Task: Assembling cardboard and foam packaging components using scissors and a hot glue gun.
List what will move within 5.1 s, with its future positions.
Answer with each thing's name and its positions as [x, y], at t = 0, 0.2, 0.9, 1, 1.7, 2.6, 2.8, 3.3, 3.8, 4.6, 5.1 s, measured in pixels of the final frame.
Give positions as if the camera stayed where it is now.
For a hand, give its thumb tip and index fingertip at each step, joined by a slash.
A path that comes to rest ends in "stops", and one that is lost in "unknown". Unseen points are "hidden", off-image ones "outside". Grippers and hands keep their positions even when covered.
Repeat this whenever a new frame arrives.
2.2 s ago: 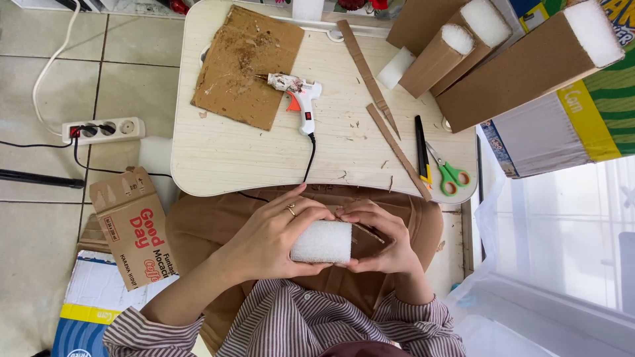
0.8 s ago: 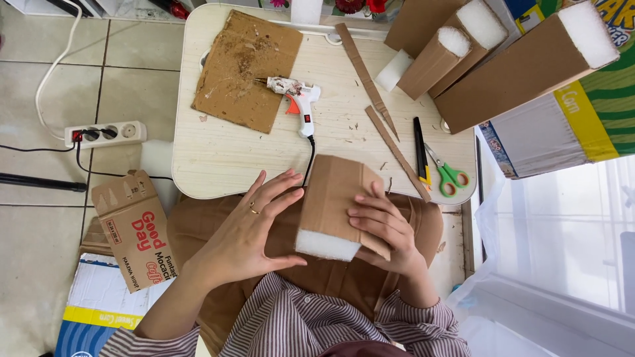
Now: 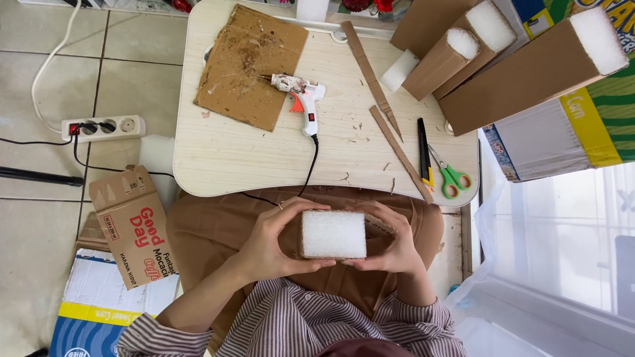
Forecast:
cardboard-wrapped white foam block: [333, 235] [332, 230] [320, 226] [316, 227] [327, 233] [334, 242] [334, 245] [334, 253] [336, 254] [333, 258] [334, 261]
green-handled scissors: [446, 172] [446, 172] [446, 172] [446, 172] [450, 168] [393, 243] [394, 245] [400, 254] [408, 258] [406, 259] [414, 259]
left hand: [328, 268]/[327, 211] [329, 258]/[324, 210] [329, 256]/[317, 208] [327, 255]/[314, 209] [331, 261]/[329, 210] [336, 275]/[327, 200] [334, 275]/[323, 201] [330, 290]/[322, 206] [333, 289]/[321, 212] [331, 290]/[312, 222] [331, 291]/[314, 224]
right hand: [347, 264]/[353, 212] [346, 260]/[353, 213] [327, 259]/[336, 209] [326, 267]/[333, 204] [457, 186]/[467, 176] [407, 267]/[411, 242] [407, 265]/[416, 247] [414, 275]/[425, 261] [425, 283]/[433, 264] [419, 276]/[434, 261] [427, 281]/[436, 261]

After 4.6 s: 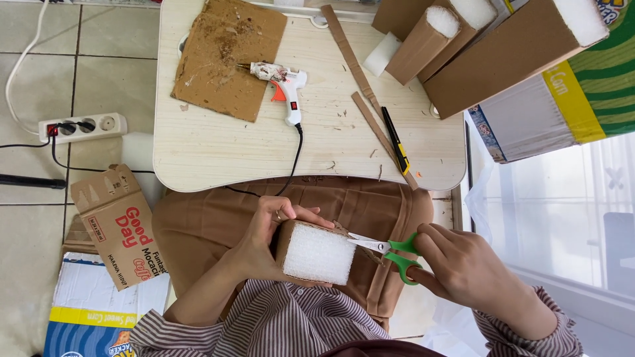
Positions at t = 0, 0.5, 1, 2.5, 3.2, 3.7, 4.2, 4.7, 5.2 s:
cardboard-wrapped white foam block: [316, 253] [318, 256] [320, 259] [326, 257] [324, 255] [322, 250] [317, 220] stops
green-handled scissors: [389, 250] [397, 249] [387, 256] [370, 244] [359, 241] [380, 225] [448, 175] [432, 207] [424, 216]
left hand: [316, 285]/[292, 218] [317, 286]/[294, 220] [316, 289]/[295, 224] [324, 284]/[301, 223] [325, 284]/[292, 227] [323, 277]/[292, 222] [318, 241]/[313, 246] [327, 246]/[322, 254] [327, 263]/[330, 254]
right hand: [406, 266]/[419, 251] [413, 270]/[421, 250] [403, 272]/[418, 256] [390, 266]/[399, 243] [379, 256]/[391, 243] [397, 241]/[406, 222] [443, 196]/[453, 181] [422, 239]/[440, 205] [418, 247]/[435, 215]

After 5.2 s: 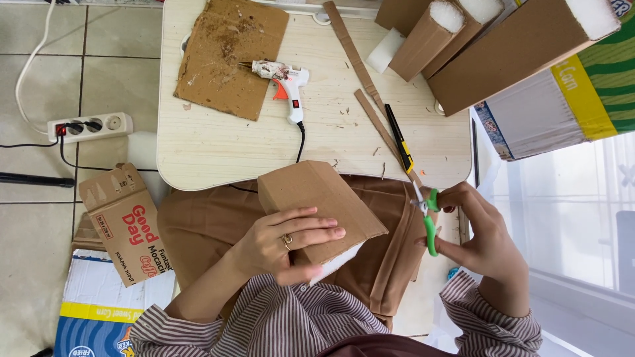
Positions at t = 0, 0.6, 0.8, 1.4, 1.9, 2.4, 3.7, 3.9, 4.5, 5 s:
cardboard-wrapped white foam block: [319, 216] [328, 248] [329, 250] [332, 254] [329, 253] [326, 254] [328, 261] [328, 259] [319, 236] [316, 246]
green-handled scissors: [426, 212] [379, 244] [386, 235] [373, 241] [368, 241] [400, 218] [333, 212] [342, 209] [408, 177] [366, 233]
left hand: [328, 260]/[332, 251] [330, 273]/[311, 220] [330, 284]/[311, 219] [331, 288]/[316, 222] [332, 286]/[314, 221] [324, 284]/[311, 223] [317, 282]/[301, 228] [314, 281]/[298, 228] [321, 263]/[295, 203] [324, 268]/[302, 203]
right hand: [420, 244]/[438, 211] [391, 264]/[404, 237] [404, 259]/[413, 236] [394, 262]/[404, 243] [388, 261]/[400, 245] [406, 238]/[416, 226] [339, 238]/[350, 203] [332, 229]/[356, 197] [383, 198]/[415, 160] [383, 249]/[382, 221]

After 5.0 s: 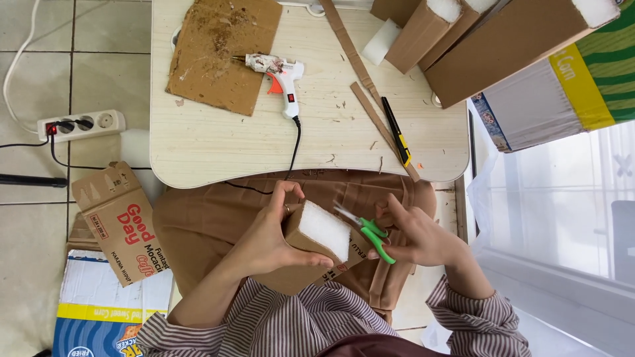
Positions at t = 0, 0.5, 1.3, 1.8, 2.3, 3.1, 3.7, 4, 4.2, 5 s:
green-handled scissors: [365, 227] [352, 231] stops
left hand: [323, 263]/[301, 197] [327, 274]/[313, 197] stops
right hand: [383, 243]/[381, 215] [361, 253]/[378, 227] [363, 251]/[375, 229] [363, 250]/[375, 231] [366, 254]/[375, 228] [363, 249]/[377, 230] [370, 250]/[379, 228] [366, 251]/[377, 230] stops

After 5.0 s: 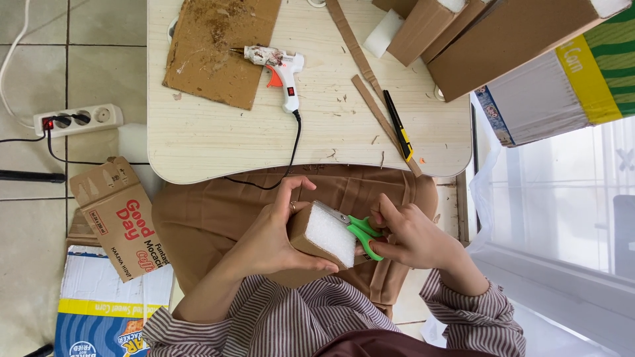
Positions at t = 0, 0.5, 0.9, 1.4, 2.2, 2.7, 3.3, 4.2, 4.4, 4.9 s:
cardboard-wrapped white foam block: [319, 242] [319, 241] [309, 259] [307, 280] [306, 298] [302, 294] [305, 295] [305, 295] [305, 296] [305, 287]
green-handled scissors: [351, 224] [352, 221] [372, 225] [358, 241] [362, 254] [364, 246] [354, 250] [354, 252] [350, 252] [369, 216]
left hand: [329, 268]/[314, 190] [327, 267]/[312, 189] [294, 291]/[317, 198] [276, 309]/[327, 213] [265, 320]/[333, 234] [260, 318]/[329, 232] [260, 319]/[335, 228] [262, 314]/[321, 270] [262, 317]/[323, 274] [268, 312]/[321, 269]
right hand: [365, 246]/[379, 226] [365, 241]/[380, 224] [389, 242]/[400, 216] [383, 263]/[384, 228] [386, 264]/[396, 245] [388, 257]/[397, 237] [381, 265]/[382, 234] [381, 266]/[384, 238] [377, 261]/[383, 239] [372, 241]/[390, 214]

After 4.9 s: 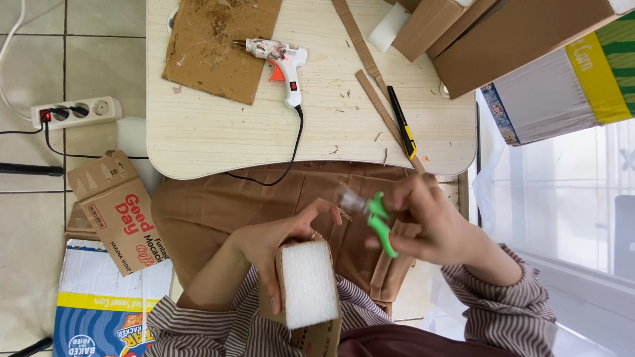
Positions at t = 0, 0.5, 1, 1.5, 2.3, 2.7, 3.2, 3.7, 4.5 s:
cardboard-wrapped white foam block: [307, 285] [327, 259] [325, 267] [318, 276] [315, 275] [303, 266] [310, 279] stops
green-handled scissors: [372, 214] [356, 204] [349, 210] [324, 211] [343, 209] [352, 230] [357, 240] [357, 245] [364, 231]
left hand: [270, 310]/[323, 267] [312, 296]/[323, 186] [304, 298]/[328, 193] [289, 299]/[329, 230] [281, 295]/[335, 193] [266, 287]/[329, 216] [271, 298]/[344, 241] [269, 303]/[314, 268] [267, 302]/[345, 223]
right hand: [375, 239]/[394, 212] [351, 226]/[361, 176] [341, 235]/[351, 190] [338, 233]/[336, 192] [343, 243]/[348, 204] [381, 248]/[369, 215] [381, 256]/[382, 226] [380, 257]/[385, 233] [388, 246]/[397, 225]

